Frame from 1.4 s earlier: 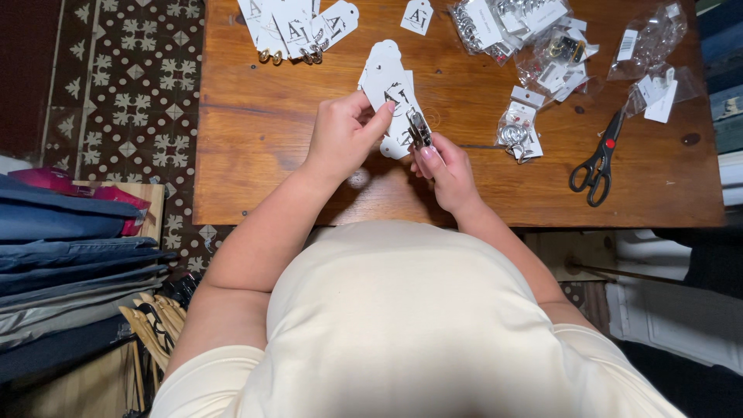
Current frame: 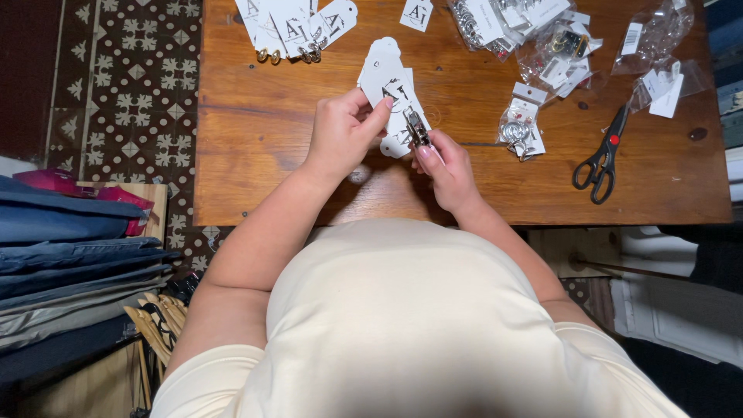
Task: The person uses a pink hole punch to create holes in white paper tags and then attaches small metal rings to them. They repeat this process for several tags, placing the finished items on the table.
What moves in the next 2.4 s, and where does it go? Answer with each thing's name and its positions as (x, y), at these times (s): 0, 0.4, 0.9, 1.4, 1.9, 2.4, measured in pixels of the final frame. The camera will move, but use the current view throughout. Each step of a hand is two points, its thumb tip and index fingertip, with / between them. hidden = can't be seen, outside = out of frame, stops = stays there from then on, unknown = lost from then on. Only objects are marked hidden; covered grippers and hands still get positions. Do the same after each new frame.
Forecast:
right hand: (423, 147)/(412, 150) (424, 146)/(414, 158) (407, 164)/(407, 154) stops

